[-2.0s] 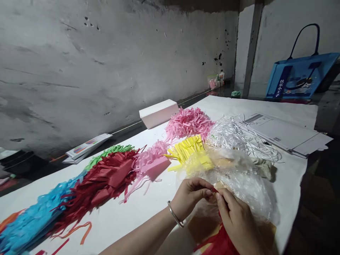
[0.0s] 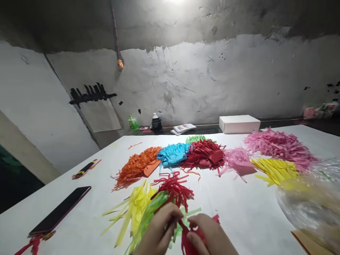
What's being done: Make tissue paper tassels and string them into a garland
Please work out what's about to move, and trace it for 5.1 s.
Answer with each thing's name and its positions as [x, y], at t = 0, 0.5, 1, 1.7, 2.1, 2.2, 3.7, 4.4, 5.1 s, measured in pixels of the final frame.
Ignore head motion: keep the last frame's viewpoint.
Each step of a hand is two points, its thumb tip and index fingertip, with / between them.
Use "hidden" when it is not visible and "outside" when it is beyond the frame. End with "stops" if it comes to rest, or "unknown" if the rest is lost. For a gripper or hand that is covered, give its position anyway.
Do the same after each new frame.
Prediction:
red tissue tassel: [192, 239] [176, 221] stops
thick stack of blue fringed tissue: [174, 154] [174, 154] [169, 145] [206, 219] [211, 228] stops
left hand: [181, 221]/[184, 227] [176, 161]/[175, 158] [161, 138]/[163, 140] [200, 197]/[198, 190] [209, 210]/[204, 200] [208, 212]/[203, 202] [205, 214]/[203, 207] [208, 219]/[204, 208] [209, 221]/[205, 211]

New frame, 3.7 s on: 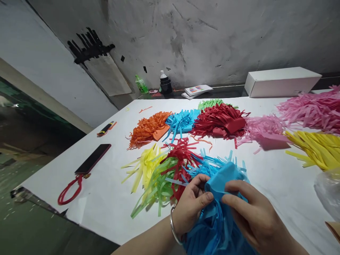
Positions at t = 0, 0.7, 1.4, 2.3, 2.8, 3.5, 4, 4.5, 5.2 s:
left hand: [214, 196]/[211, 182] [217, 201]/[212, 184] [218, 203]/[213, 187] [217, 201]/[212, 185] [214, 197]/[209, 179] [221, 205]/[211, 179] stops
right hand: [233, 203]/[221, 200] [224, 199]/[218, 201] [224, 201]/[220, 205] [227, 202]/[221, 207] [221, 209]/[222, 212] [221, 203]/[222, 210] [221, 205]/[221, 212] [221, 204]/[221, 210] [218, 207]/[220, 210]

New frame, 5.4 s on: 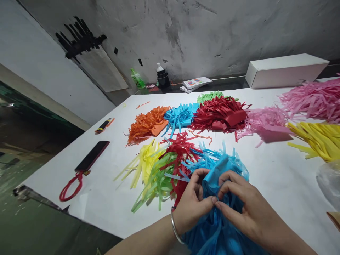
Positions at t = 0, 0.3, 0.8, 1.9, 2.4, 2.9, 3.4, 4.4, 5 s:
thick stack of blue fringed tissue: [217, 197] [217, 197] [217, 197] [215, 197] [215, 197] [219, 195] [217, 195] [221, 194] [201, 166]
left hand: [222, 200]/[212, 176] [221, 200]/[212, 176] [221, 201]/[213, 177] [221, 199]/[211, 175] [222, 204]/[211, 175] [215, 198]/[211, 174] [217, 198]/[212, 177] [220, 192]/[226, 189] [175, 152]/[170, 146]
right hand: [219, 201]/[220, 205] [220, 198]/[220, 206] [221, 198]/[221, 208] [218, 196]/[218, 203] [220, 197]/[221, 204] [235, 187]/[232, 191] [225, 197]/[222, 183] [242, 176]/[231, 170] [309, 163]/[292, 157]

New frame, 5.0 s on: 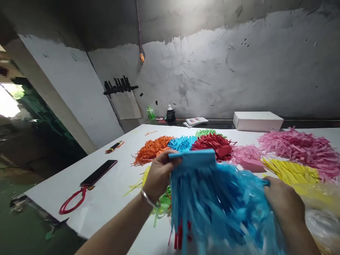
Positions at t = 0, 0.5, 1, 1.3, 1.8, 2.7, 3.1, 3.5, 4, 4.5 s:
red tissue tassel: [181, 232] [181, 232] [181, 232] [181, 232] [172, 196] [154, 185] stops
thick stack of blue fringed tissue: [195, 186] [179, 130] [183, 141] stops
thin stack of blue fringed tissue: [250, 209] [240, 185] [216, 187] [215, 209] [232, 243] outside outside [210, 236] [210, 241] [208, 236]
left hand: [183, 158]/[180, 158] [172, 116]/[171, 114] [211, 192]/[217, 174] [207, 228]/[215, 205] [189, 220]/[194, 201] [224, 221]/[226, 228] outside [188, 234]/[191, 221] outside outside/[216, 254]
right hand: [270, 186]/[262, 183] [260, 181]/[256, 174] unknown

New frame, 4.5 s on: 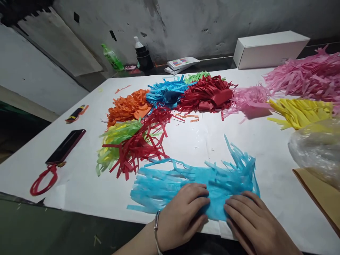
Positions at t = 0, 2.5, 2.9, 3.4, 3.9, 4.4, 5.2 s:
left hand: [206, 218]/[214, 205] [190, 175]/[190, 179] [198, 183]/[197, 189] [192, 179]/[191, 183] [200, 183]/[200, 182] [199, 188]/[198, 192] [203, 186]/[197, 192]
right hand: [234, 217]/[223, 210] [213, 185]/[207, 181] unknown

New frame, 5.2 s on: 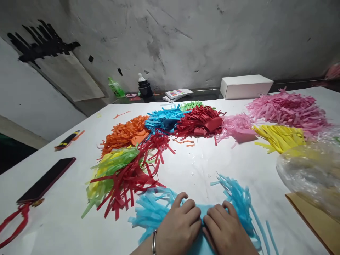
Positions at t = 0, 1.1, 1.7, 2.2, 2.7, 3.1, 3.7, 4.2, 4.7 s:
thin stack of blue fringed tissue: [202, 234] [206, 238] [202, 241] [219, 225] [234, 210] stops
blue tissue tassel: hidden hidden hidden [246, 185] [295, 223] [317, 212] [286, 213] [266, 214] [233, 214]
clear plastic bag of ties: [311, 176] [311, 176] [311, 176] [311, 176] [311, 176] [311, 176] outside [271, 183] [236, 173]
brown paper envelope: [316, 223] [316, 223] [316, 223] [316, 223] [316, 223] [316, 223] [316, 223] [323, 232] [292, 214]
left hand: [204, 221]/[197, 229] [208, 219]/[203, 224] [201, 214]/[201, 218] [208, 253]/[212, 216] [328, 234]/[307, 230] outside/[314, 204] [302, 189]/[322, 179] [234, 185]/[233, 186] [216, 173]/[219, 174]
right hand: [210, 219]/[207, 229] [217, 220]/[209, 226] [214, 217]/[209, 226] [277, 197]/[274, 194] outside/[309, 219] [320, 210]/[323, 196] unknown

